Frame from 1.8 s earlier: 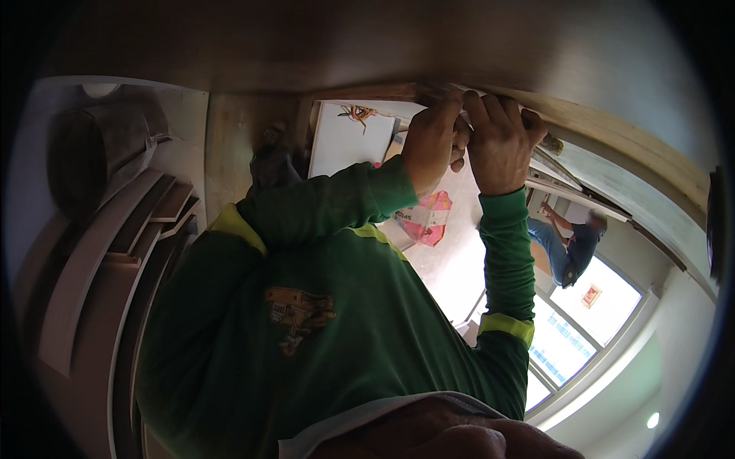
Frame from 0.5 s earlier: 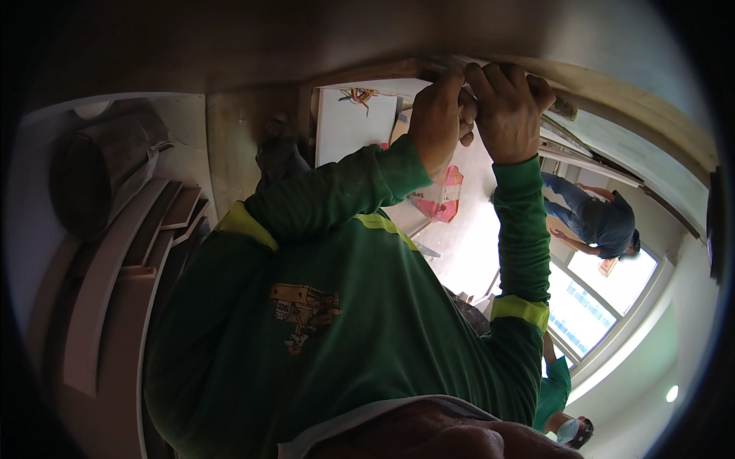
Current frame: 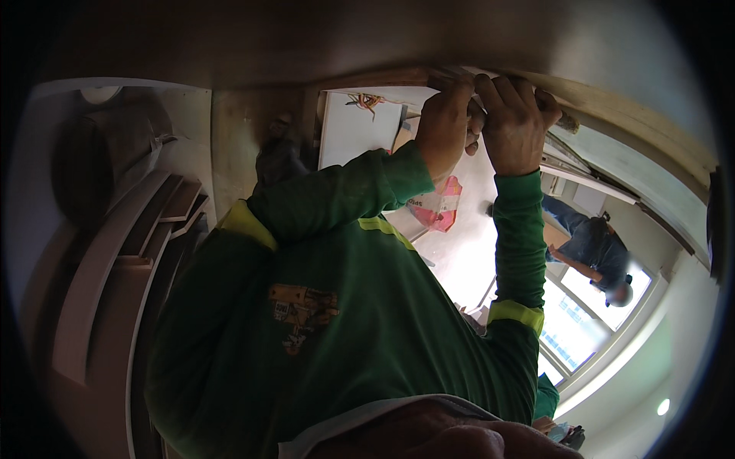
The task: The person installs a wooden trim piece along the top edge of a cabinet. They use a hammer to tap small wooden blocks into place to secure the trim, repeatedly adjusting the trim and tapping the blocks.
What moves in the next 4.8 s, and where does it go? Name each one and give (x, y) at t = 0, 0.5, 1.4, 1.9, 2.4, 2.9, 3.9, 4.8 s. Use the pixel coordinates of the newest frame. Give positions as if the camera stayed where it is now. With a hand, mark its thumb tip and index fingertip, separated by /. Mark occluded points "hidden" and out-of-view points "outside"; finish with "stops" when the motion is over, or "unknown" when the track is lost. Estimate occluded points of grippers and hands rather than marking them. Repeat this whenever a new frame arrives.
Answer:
wood-handled chisel: (523, 101) (524, 99) (512, 96) (499, 161) (460, 191) (504, 99) (508, 85) (440, 183)
left hand: (468, 81)/(484, 99) (467, 82)/(478, 102) (447, 69)/(469, 100) (424, 104)/(427, 72) (411, 81)/(394, 63) (420, 92)/(400, 63) (413, 80)/(383, 72) (409, 116)/(411, 76)
right hand: (481, 98)/(476, 79) (478, 100)/(474, 80) (468, 97)/(460, 76) (500, 162)/(500, 152) (459, 191)/(461, 183) (484, 97)/(480, 86) (464, 83)/(463, 74) (448, 162)/(441, 168)

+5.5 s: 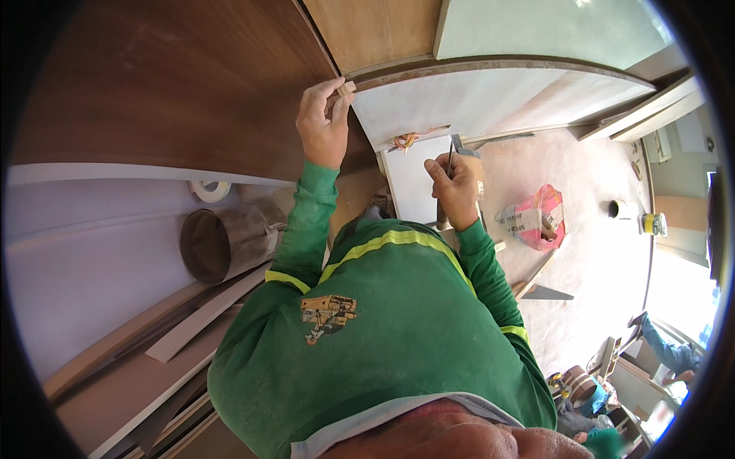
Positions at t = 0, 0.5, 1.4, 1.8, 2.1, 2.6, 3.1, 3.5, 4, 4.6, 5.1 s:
wood-handled chisel: (447, 184) (383, 96) (375, 72) (371, 77) (366, 80) (377, 80) (382, 70) (385, 75) (364, 79) (366, 76) (430, 184)
small wooden wedge block: (345, 91) (351, 82) (355, 90) (355, 84) (354, 89) (358, 85) (363, 84) (363, 83) (361, 85) (348, 79) hidden
left hand: (350, 94)/(342, 79) (354, 89)/(341, 79) (362, 98)/(352, 85) (361, 99)/(351, 87) (363, 100)/(352, 88) (366, 95)/(354, 90) (367, 93)/(359, 83) (374, 96)/(360, 87) (369, 96)/(360, 90) (349, 92)/(345, 78) (357, 82)/(347, 77)
right hand: (429, 159)/(435, 168) (357, 89)/(364, 67) (351, 79)/(361, 69) (359, 84)/(364, 75) (360, 80)/(362, 71) (371, 79)/(362, 71) (365, 71)/(370, 69) (371, 78)/(365, 69) (364, 75)/(351, 62) (379, 83)/(371, 69) (417, 153)/(418, 155)

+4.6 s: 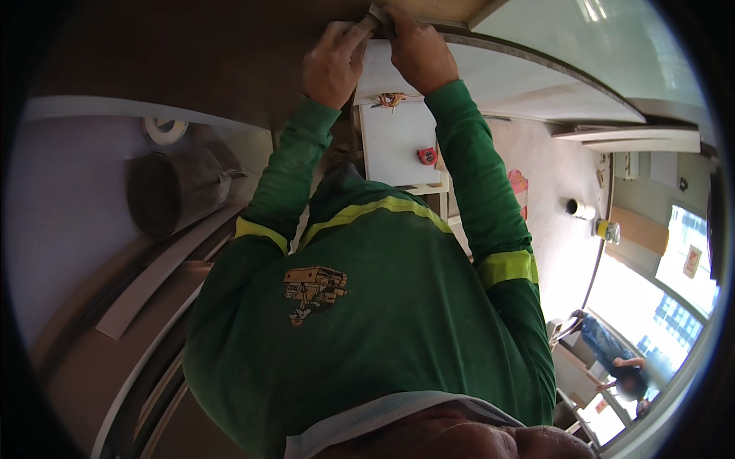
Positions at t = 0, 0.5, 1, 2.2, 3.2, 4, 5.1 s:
wood-handled chisel: (387, 25) (432, 152) (447, 157) (458, 208) (461, 184) (461, 184) hidden
small wooden wedge block: (371, 23) hidden hidden (341, 16) (292, 3) (319, 13) (377, 30)
claw hammer: hidden hidden hidden (515, 208) (512, 206) (526, 213) (415, 18)
left hand: (367, 36)/(368, 21) (378, 28)/(370, 20) (375, 23)/(368, 22) (350, 30)/(327, 20) (296, 12)/outside (327, 31)/(313, 10) (373, 55)/(368, 36)
right hand: (399, 35)/(393, 19) (424, 117)/(421, 119) (441, 129)/(431, 130) (457, 199)/(459, 201) (499, 199)/(505, 197) (511, 220)/(513, 225) (433, 75)/(440, 34)

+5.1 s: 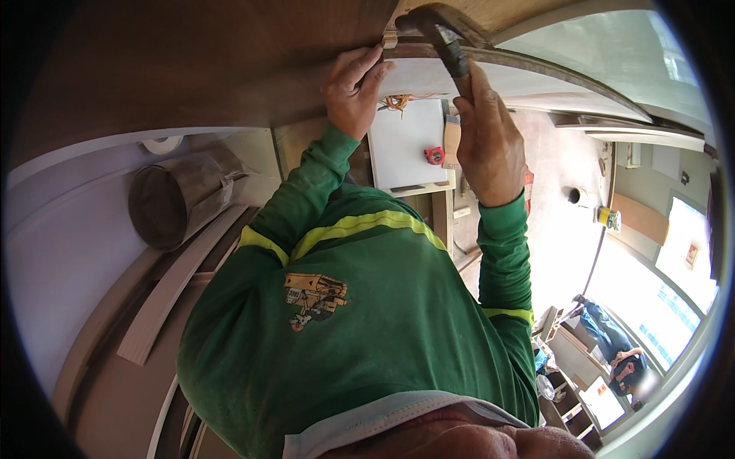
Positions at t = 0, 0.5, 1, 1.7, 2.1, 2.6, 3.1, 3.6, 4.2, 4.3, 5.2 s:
claw hammer: (462, 75) (469, 81) (470, 81) (448, 87) (445, 94) (441, 121) (445, 111) (427, 88) (422, 80) (406, 84) (422, 77)
left hand: (385, 68)/(380, 48) (380, 67)/(377, 48) (381, 67)/(377, 49) (387, 68)/(381, 49) (387, 72)/(382, 51) (385, 74)/(377, 49) (389, 84)/(380, 49) (383, 86)/(383, 49) (377, 88)/(383, 52) (377, 88)/(384, 52) (369, 89)/(382, 55)
right hand: (456, 102)/(467, 61) (455, 104)/(465, 63) (451, 104)/(464, 66) (449, 104)/(462, 65) (447, 107)/(462, 72) (442, 111)/(430, 99) (441, 125)/(463, 79) (429, 125)/(456, 78) (433, 128)/(460, 75) (427, 126)/(448, 77) (427, 130)/(445, 79)

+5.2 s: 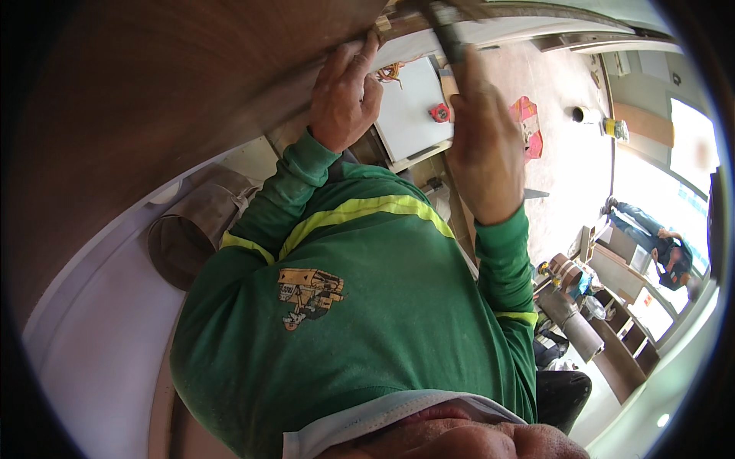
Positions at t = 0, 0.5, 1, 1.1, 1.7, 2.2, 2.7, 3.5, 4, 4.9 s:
claw hammer: (462, 69) (460, 73) (455, 68) (452, 68) (447, 70) (407, 129) (366, 107) (366, 111) (366, 107) (395, 184)
left hand: (372, 75)/(375, 36) (365, 78)/(373, 36) (368, 78)/(373, 38) (367, 77)/(374, 39) (366, 80)/(375, 36) (330, 102)/(326, 64) (252, 102)/(174, 23) (212, 131)/(96, 92) (200, 127)/(101, 86) (386, 96)/(358, 24)
right hand: (452, 107)/(459, 51) (459, 104)/(461, 47) (463, 96)/(456, 41) (459, 96)/(451, 43) (452, 94)/(448, 40) (404, 145)/(413, 125) (363, 119)/(370, 100) (358, 123)/(368, 106) (360, 118)/(372, 101) (387, 190)/(394, 184)

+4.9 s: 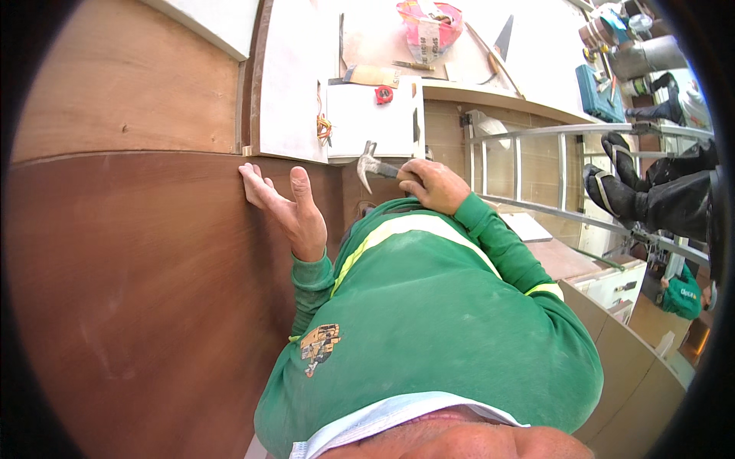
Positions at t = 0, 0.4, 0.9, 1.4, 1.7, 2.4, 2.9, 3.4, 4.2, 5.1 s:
claw hammer: (407, 176) (445, 144) (505, 136) (492, 163) (491, 165) (497, 164) (479, 147) (425, 152) (402, 150) (315, 235)
pale rectangular wood block: (452, 72) (452, 72) (452, 72) (452, 72) (452, 72) (451, 65) (392, 117) (277, 175) (259, 182) (259, 176)
left hand: (296, 169)/(243, 165) (310, 147)/(249, 155) (445, 89)/(439, 79) (449, 82)/(436, 80) (427, 68)/(405, 77) (454, 69)/(444, 64) (383, 118)/(388, 113) (281, 191)/(282, 184) (253, 186)/(253, 175) (258, 171)/(260, 159)
right hand: (406, 185)/(407, 176) (442, 150)/(445, 145) (494, 127)/(497, 133) (482, 153)/(483, 164) (480, 157)/(483, 168) (485, 158)/(490, 167) (469, 146)/(475, 151) (416, 160)/(424, 160) (407, 167)/(396, 150) (335, 244)/(316, 229)

